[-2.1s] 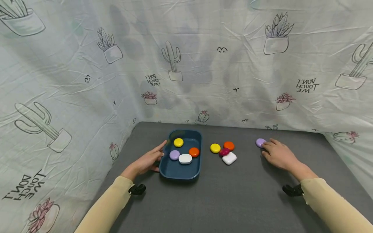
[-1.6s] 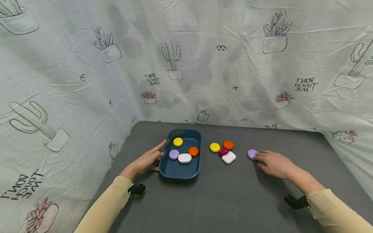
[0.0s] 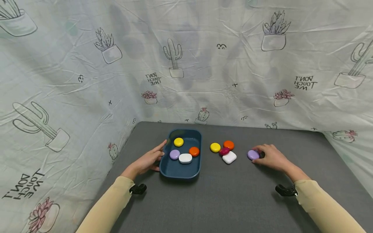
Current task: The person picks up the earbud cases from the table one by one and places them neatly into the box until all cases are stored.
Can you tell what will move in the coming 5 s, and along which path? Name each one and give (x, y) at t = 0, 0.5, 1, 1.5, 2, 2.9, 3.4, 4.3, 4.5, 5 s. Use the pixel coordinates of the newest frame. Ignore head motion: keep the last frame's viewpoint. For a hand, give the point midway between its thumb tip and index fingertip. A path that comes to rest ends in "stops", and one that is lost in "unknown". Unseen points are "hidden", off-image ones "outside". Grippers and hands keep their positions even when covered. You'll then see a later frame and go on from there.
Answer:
round lavender earbud case: (253, 155) (240, 145) (210, 139) (191, 140) (185, 146) (184, 150) stops
right hand: (251, 157) (239, 146) (208, 142) (189, 143) (182, 148) (185, 144) (200, 140) (228, 139) (231, 141) (235, 142)

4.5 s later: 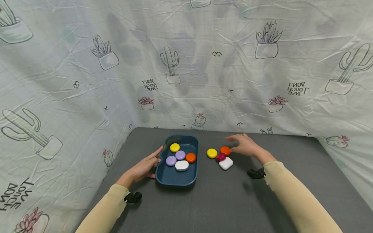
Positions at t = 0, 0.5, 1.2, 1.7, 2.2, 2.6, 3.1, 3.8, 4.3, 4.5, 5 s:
round orange earbud case: (225, 151) (225, 151) (225, 151) (226, 151) (228, 150) (231, 145) (223, 142) (200, 146) (187, 150) (182, 154) (174, 162)
right hand: (227, 145) (231, 146) (225, 151) (224, 152) (226, 151) (229, 146) (221, 143) (197, 149) (185, 152) (180, 156) (172, 164)

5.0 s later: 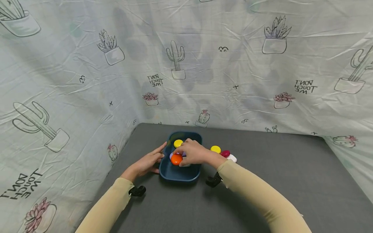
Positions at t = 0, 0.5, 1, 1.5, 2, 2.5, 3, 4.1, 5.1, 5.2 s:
round orange earbud case: (177, 159) (171, 167) stops
right hand: (174, 161) (178, 158) (205, 145) (222, 146) (228, 152) (230, 157) (229, 161) (235, 162) (235, 160) (234, 158)

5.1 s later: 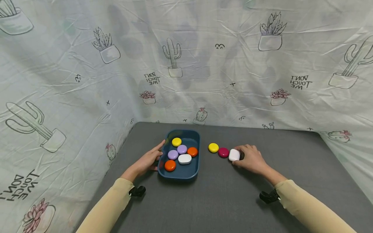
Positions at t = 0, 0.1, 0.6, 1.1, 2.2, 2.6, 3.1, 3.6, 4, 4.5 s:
white rectangular earbud case: (234, 155) (233, 154) (215, 145) (200, 146) (185, 166) (186, 170) stops
right hand: (233, 157) (232, 155) (213, 148) (197, 147) (183, 161) (188, 153) (204, 140) (217, 138) (222, 140) (224, 147)

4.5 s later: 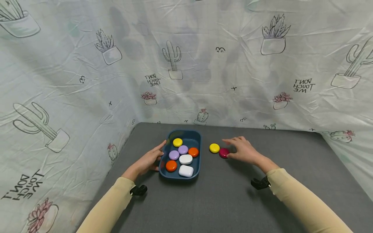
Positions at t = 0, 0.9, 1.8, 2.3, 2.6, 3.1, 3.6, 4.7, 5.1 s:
round magenta earbud case: (224, 153) (225, 153) (225, 153) (226, 148) (218, 141) (201, 138) (194, 139) (190, 144) (190, 144)
right hand: (224, 149) (223, 153) (223, 154) (223, 150) (216, 143) (199, 139) (191, 140) (192, 138) (198, 135)

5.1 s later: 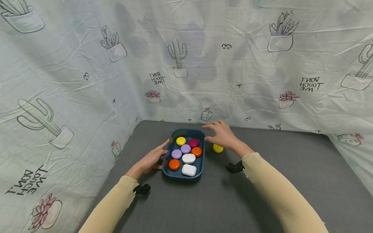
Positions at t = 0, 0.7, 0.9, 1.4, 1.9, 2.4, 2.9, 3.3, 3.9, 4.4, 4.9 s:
round yellow earbud case: (218, 148) (218, 148) (218, 148) (218, 148) (218, 148) (218, 148) (218, 147) (218, 147) (218, 147) (213, 140) (202, 147)
right hand: (202, 134) (215, 135) (216, 136) (219, 142) (218, 147) (217, 148) (217, 148) (216, 148) (216, 148) (211, 142) (199, 148)

